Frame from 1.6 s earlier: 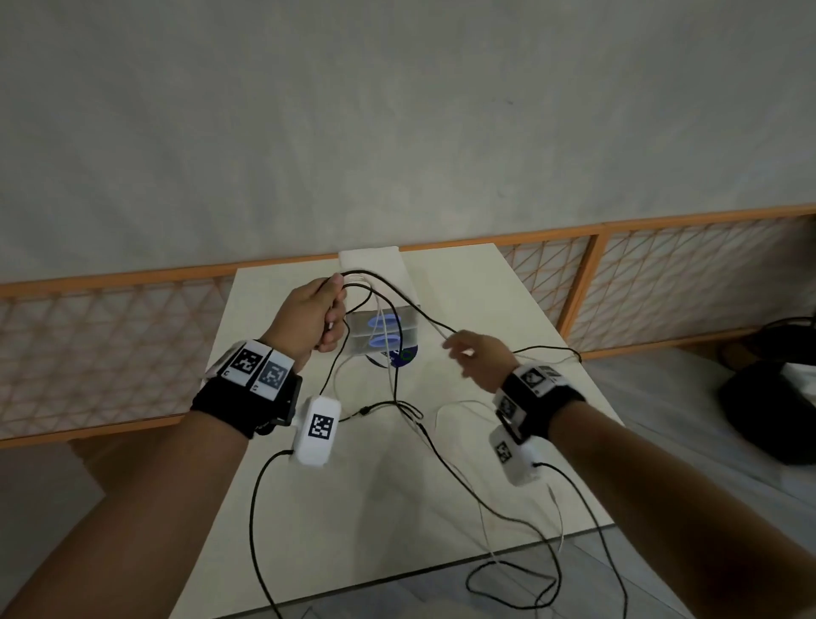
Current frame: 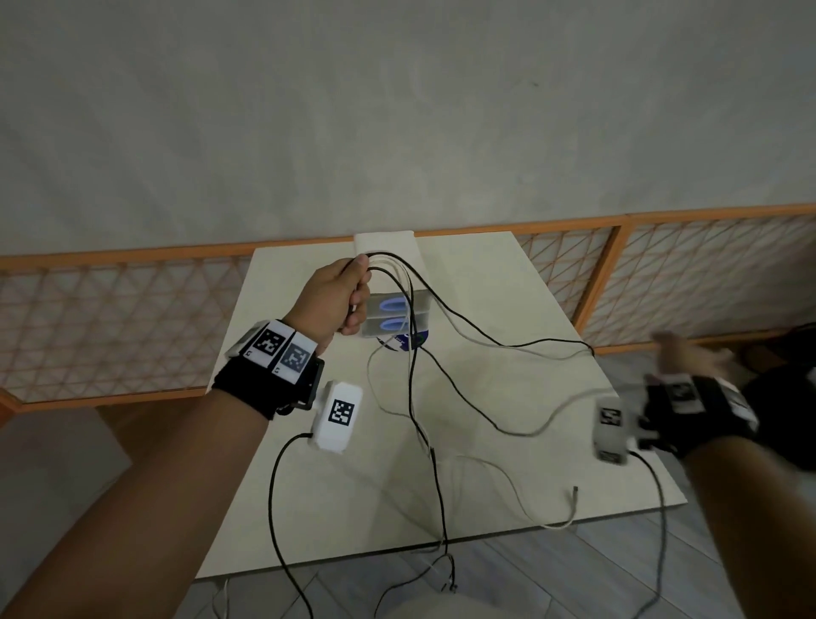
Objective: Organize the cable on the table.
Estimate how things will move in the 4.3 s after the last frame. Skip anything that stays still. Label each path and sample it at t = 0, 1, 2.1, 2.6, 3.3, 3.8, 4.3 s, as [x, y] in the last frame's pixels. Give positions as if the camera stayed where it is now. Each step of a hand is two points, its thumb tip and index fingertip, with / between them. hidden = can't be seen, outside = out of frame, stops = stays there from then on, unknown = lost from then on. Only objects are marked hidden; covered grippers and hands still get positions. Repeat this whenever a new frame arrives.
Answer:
bundle of black and white cables: [414, 345] [424, 342] [527, 225] [454, 338] [476, 339] [499, 339] [495, 339]
left hand: [362, 253]/[362, 283] [380, 252]/[378, 283] [347, 250]/[349, 278] [320, 301]/[322, 324] [344, 303]/[345, 325] [354, 301]/[356, 324] [342, 295]/[346, 316]
right hand: [639, 312]/[648, 331] [400, 312]/[393, 298] [617, 219]/[619, 208] [555, 321]/[546, 318] [623, 299]/[637, 318] [673, 290]/[676, 290] unknown

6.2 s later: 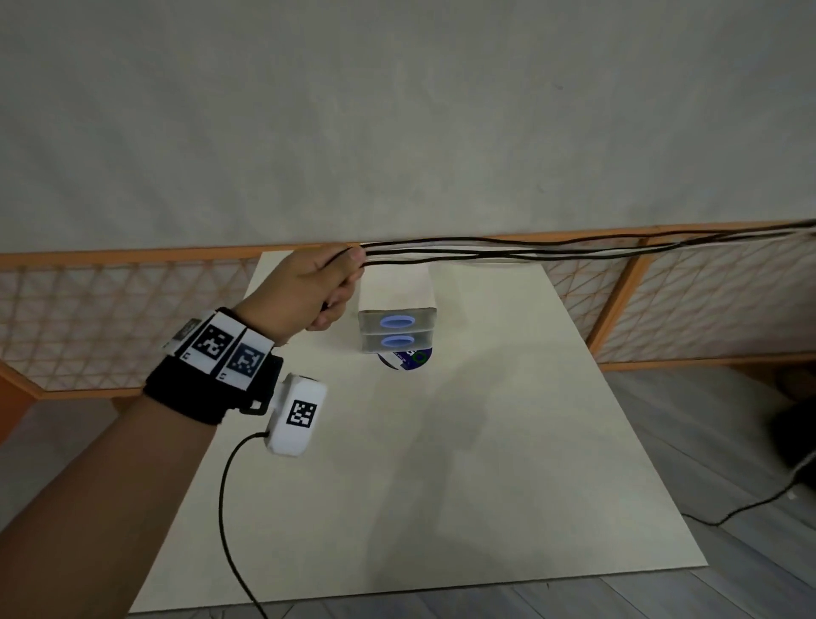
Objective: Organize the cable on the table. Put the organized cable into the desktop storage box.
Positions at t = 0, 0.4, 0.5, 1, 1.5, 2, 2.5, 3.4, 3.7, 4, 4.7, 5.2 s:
bundle of black and white cables: [574, 248] [488, 333] [473, 364] [411, 284] [380, 315] [421, 307] [393, 312] [406, 354] [400, 341] [405, 333] [368, 343] [421, 357]
left hand: [359, 247]/[347, 280] [392, 290]/[378, 315] [406, 308]/[387, 333] [369, 305]/[356, 330] [393, 248]/[407, 274] [402, 241]/[376, 267] [378, 229]/[387, 255] [432, 333]/[413, 363] [430, 320]/[417, 355] [424, 308]/[414, 343] [363, 266]/[369, 316] [448, 341]/[423, 385]

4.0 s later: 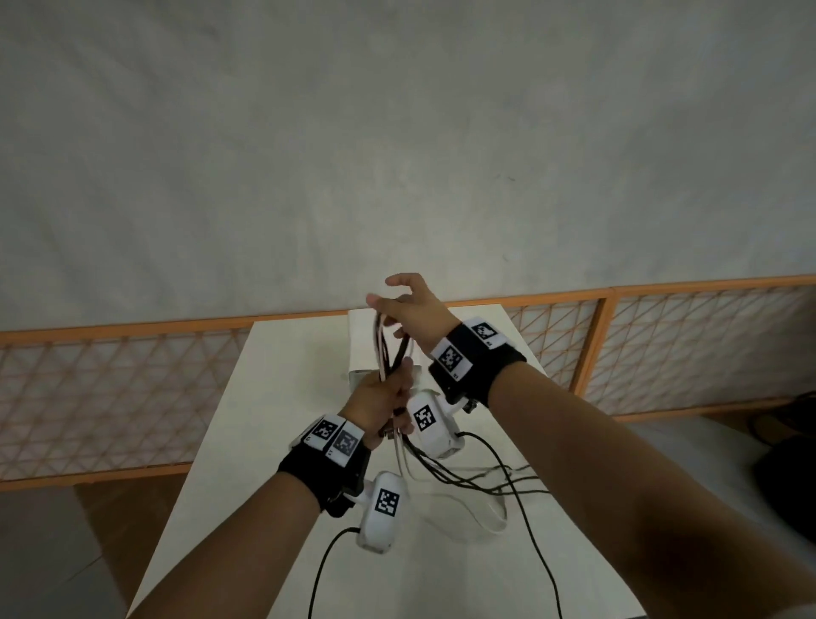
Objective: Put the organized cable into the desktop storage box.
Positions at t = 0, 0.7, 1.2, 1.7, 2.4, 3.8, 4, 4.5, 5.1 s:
bundle of black and white cables: [395, 383] [363, 394] [410, 404] [382, 404] [373, 375] [375, 357] [374, 356] [340, 345] [329, 341]
left hand: [411, 361]/[404, 392] [357, 327]/[363, 371] [433, 389]/[413, 428] [394, 405]/[375, 437] [375, 356]/[377, 399] [386, 317]/[399, 334] [370, 305]/[379, 322] [318, 294]/[332, 312] [297, 271]/[323, 310]
right hand: [372, 295]/[386, 287] [428, 450]/[428, 454] [403, 363]/[418, 350] [399, 392]/[411, 397] [390, 308]/[385, 309] [386, 396]/[383, 388] [394, 414]/[396, 428] [421, 420]/[422, 440] [432, 398]/[429, 409]

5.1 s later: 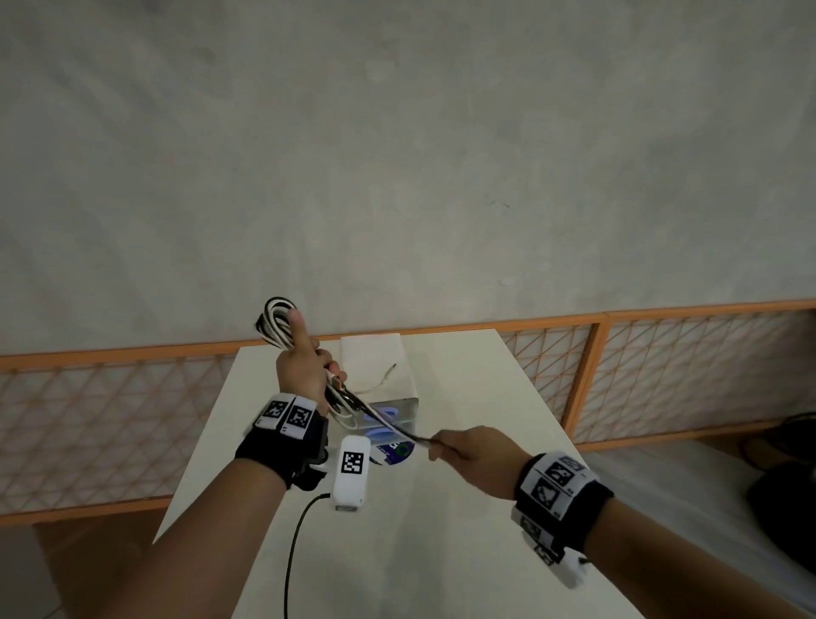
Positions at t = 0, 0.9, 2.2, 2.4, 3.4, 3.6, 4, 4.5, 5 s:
bundle of black and white cables: [325, 380] [390, 448] [392, 423] [390, 423] [361, 423] [378, 451] [355, 423] [343, 408] [333, 395]
left hand: [292, 305]/[318, 346] [421, 389]/[419, 440] [434, 424]/[429, 388] [428, 415]/[421, 420] [371, 401]/[378, 402] [415, 418]/[400, 430] [385, 385]/[372, 414] [362, 371]/[354, 396] [341, 362]/[339, 378]
right hand: [436, 444]/[432, 454] [382, 384]/[390, 386] [372, 362]/[382, 352] [360, 352]/[377, 353] [356, 432]/[359, 435] [357, 387]/[363, 362] [387, 392]/[363, 359] [397, 472]/[376, 461] [381, 494]/[352, 456]

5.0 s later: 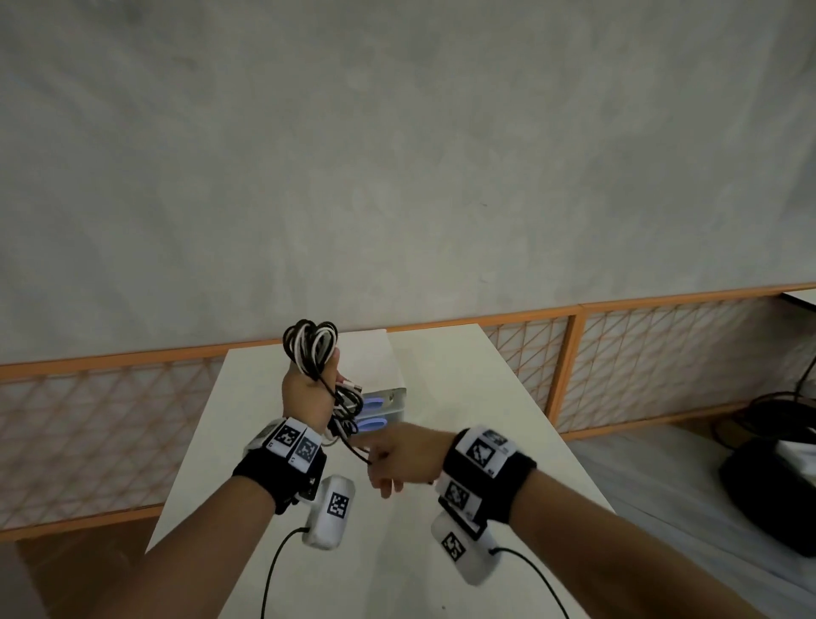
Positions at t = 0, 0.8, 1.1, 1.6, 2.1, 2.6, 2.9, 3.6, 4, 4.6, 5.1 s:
bundle of black and white cables: [326, 380] [366, 430] [373, 433] [368, 426] [361, 407] [350, 382] [373, 389] [389, 378] [380, 376] [387, 392] [388, 386]
left hand: [332, 350]/[331, 365] [392, 403]/[390, 409] [406, 402]/[399, 407] [395, 396]/[403, 402] [390, 385]/[389, 382] [369, 349]/[362, 374] [390, 352]/[387, 372] [409, 351]/[414, 368] [392, 370]/[392, 382] [399, 371]/[404, 379] [403, 366]/[408, 375]
right hand: [374, 467]/[345, 437] [340, 384]/[335, 326] [345, 381]/[355, 383] [356, 361]/[360, 362] [338, 347]/[342, 350] [371, 450]/[374, 443] [369, 471]/[389, 468] [379, 412]/[362, 404] [377, 429]/[386, 424] [385, 404]/[370, 421] [374, 422]/[379, 421]

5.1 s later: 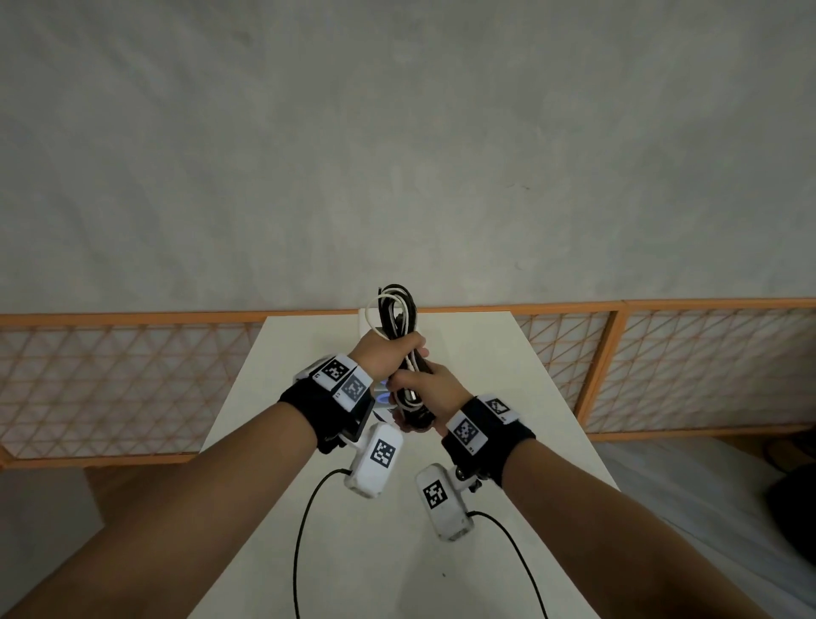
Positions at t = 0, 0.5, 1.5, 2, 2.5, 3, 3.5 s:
bundle of black and white cables: [405, 355] [400, 359] [376, 372] [386, 390] [441, 360] [467, 366] [463, 399]
clear drawer with blue handle: [397, 391] [397, 391] [397, 391] [397, 391] [397, 391] [394, 403] [396, 440]
left hand: [422, 337]/[426, 347] [418, 322]/[404, 313] [391, 341]/[386, 332] [378, 333]/[353, 326] [387, 412]/[392, 413] [392, 394]/[397, 403] [401, 473]/[407, 472]
right hand: [389, 387]/[393, 387] [379, 390]/[385, 397] [351, 388]/[357, 395] [366, 402]/[373, 414] [424, 368]/[433, 378] [453, 375]/[461, 385] [447, 410]/[456, 420]

